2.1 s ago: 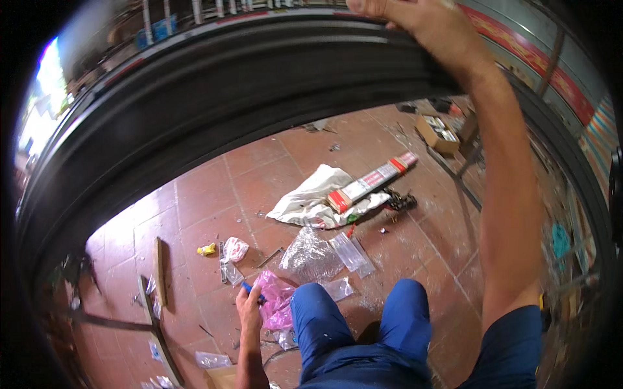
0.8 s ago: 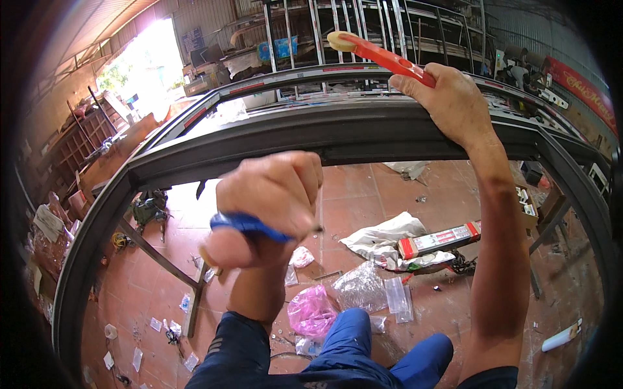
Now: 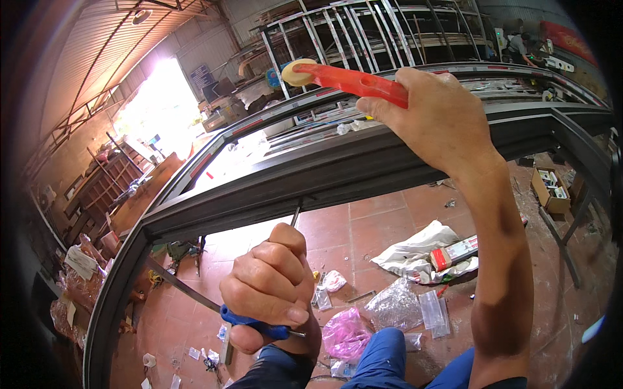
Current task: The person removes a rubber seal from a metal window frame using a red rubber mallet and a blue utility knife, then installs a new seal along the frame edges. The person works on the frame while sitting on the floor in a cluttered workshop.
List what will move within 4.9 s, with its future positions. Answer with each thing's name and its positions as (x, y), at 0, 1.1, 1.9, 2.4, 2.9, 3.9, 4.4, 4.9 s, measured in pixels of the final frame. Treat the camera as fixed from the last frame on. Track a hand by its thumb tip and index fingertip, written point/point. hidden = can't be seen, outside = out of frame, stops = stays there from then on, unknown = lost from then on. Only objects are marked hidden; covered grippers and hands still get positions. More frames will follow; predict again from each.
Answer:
blue T-handle hex key: (257, 324) (201, 301) (214, 289) (262, 333) (249, 304) (296, 315) (317, 278) (332, 271)
left hand: (229, 354)/(301, 313) (164, 308)/(234, 291) (160, 295)/(241, 285) (246, 359)/(291, 315) (188, 317)/(283, 296) (277, 356)/(342, 297) (314, 242)/(302, 206) (328, 239)/(326, 203)

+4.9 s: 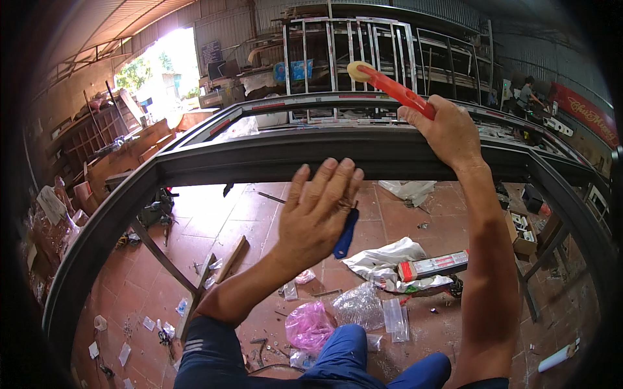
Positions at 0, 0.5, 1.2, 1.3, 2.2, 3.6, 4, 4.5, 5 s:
red spline roller with cream wheels: (399, 92) (397, 96) (325, 150) (323, 152) (329, 226) (426, 106) (429, 113) stops
blue T-handle hex key: (346, 232) (314, 221) (315, 220) (318, 217) (232, 214) (234, 245) (319, 192) (323, 244) (326, 226)
left hand: (346, 206)/(356, 173) (321, 193)/(329, 171) (320, 189)/(329, 168) (318, 187)/(329, 165) (236, 179)/(234, 162) (159, 253)/(235, 225) (255, 206)/(345, 180) (335, 266)/(355, 241) (317, 249)/(344, 224)
right hand: (401, 113)/(427, 121) (404, 132)/(418, 123) (369, 161)/(372, 151) (368, 164)/(369, 153) (354, 165)/(372, 163) (446, 117)/(447, 115) (439, 122)/(443, 118) (444, 126)/(445, 122) (443, 128)/(448, 127)

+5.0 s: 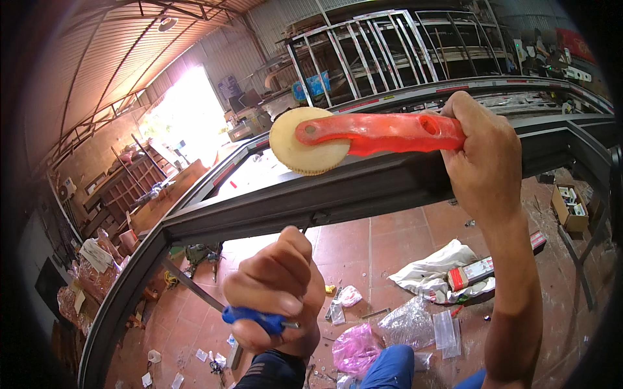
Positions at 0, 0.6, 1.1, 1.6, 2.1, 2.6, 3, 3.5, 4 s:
red spline roller with cream wheels: (394, 132) (397, 250) (391, 273) (483, 340) (475, 368) outside outside outside outside
blue T-handle hex key: (255, 319) (224, 206) (239, 177) hidden hidden hidden hidden (357, 318) (360, 329)
left hand: (233, 349)/(291, 308) (171, 210)/(248, 187) (207, 162)/(279, 141) (252, 184)/(299, 161) (294, 274)/(289, 227) (374, 314)/(383, 308) (374, 323)/(371, 323) (375, 319)/(377, 319) (388, 331)/(387, 332)
right hand: (447, 127)/(453, 124) (418, 252)/(467, 215) (429, 275)/(438, 253) (493, 337)/(495, 337) (495, 350)/(493, 353) outside unknown

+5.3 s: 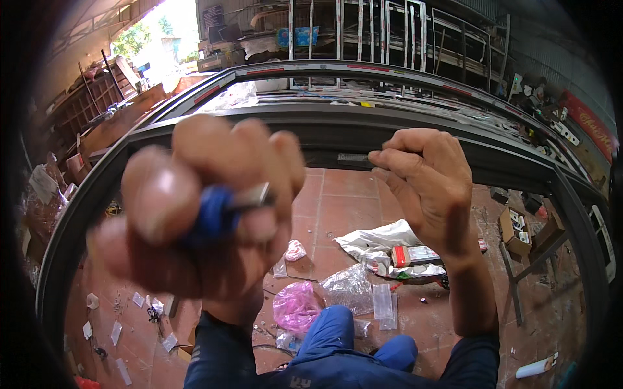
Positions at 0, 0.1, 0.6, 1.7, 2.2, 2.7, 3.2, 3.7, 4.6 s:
blue T-handle hex key: (212, 213) (265, 135) (325, 96) (375, 139) (313, 262) (289, 281) (148, 261) (247, 239) (242, 194)
small metal fitting: (353, 158) (351, 151) (353, 150) (348, 154) (339, 155) (337, 158) hidden hidden hidden
left hand: (115, 257)/(186, 225) (138, 149)/(277, 79) (179, 58)/(381, 50) (293, 128)/(416, 200) (350, 318)/(381, 271) (322, 327)/(364, 269) (183, 218)/(128, 134) (278, 191)/(266, 168) (286, 140)/(272, 139)
right hand: (384, 173)/(385, 160) (378, 168)/(382, 156) (380, 162)/(378, 153) (368, 166)/(372, 153) (372, 174)/(372, 160) (368, 170)/(370, 161) (479, 147)/(487, 134) (549, 194)/(533, 208) (386, 155)/(398, 146)

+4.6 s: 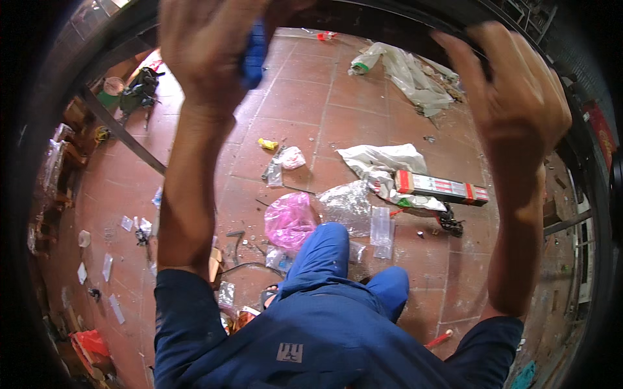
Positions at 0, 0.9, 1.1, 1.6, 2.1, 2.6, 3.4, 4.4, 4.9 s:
blue T-handle hex key: (254, 53) hidden hidden hidden (167, 79) (151, 78) (141, 77) hidden hidden
right hand: (463, 45)/(481, 39) (478, 33)/(481, 10) (449, 11)/outside (500, 58)/(499, 31) (473, 60)/(465, 36) (426, 38)/(428, 22) (532, 115)/(536, 98) (393, 322)/(393, 324) (384, 323)/(391, 321)

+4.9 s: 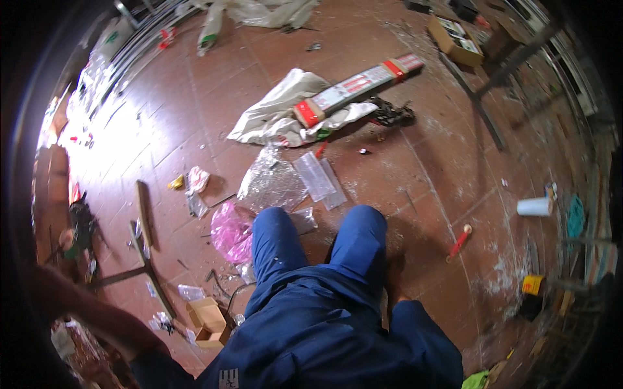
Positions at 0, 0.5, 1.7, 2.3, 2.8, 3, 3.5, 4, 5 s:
blue T-handle hex key: hidden (50, 256) (43, 261) (60, 331) hidden hidden hidden hidden outside

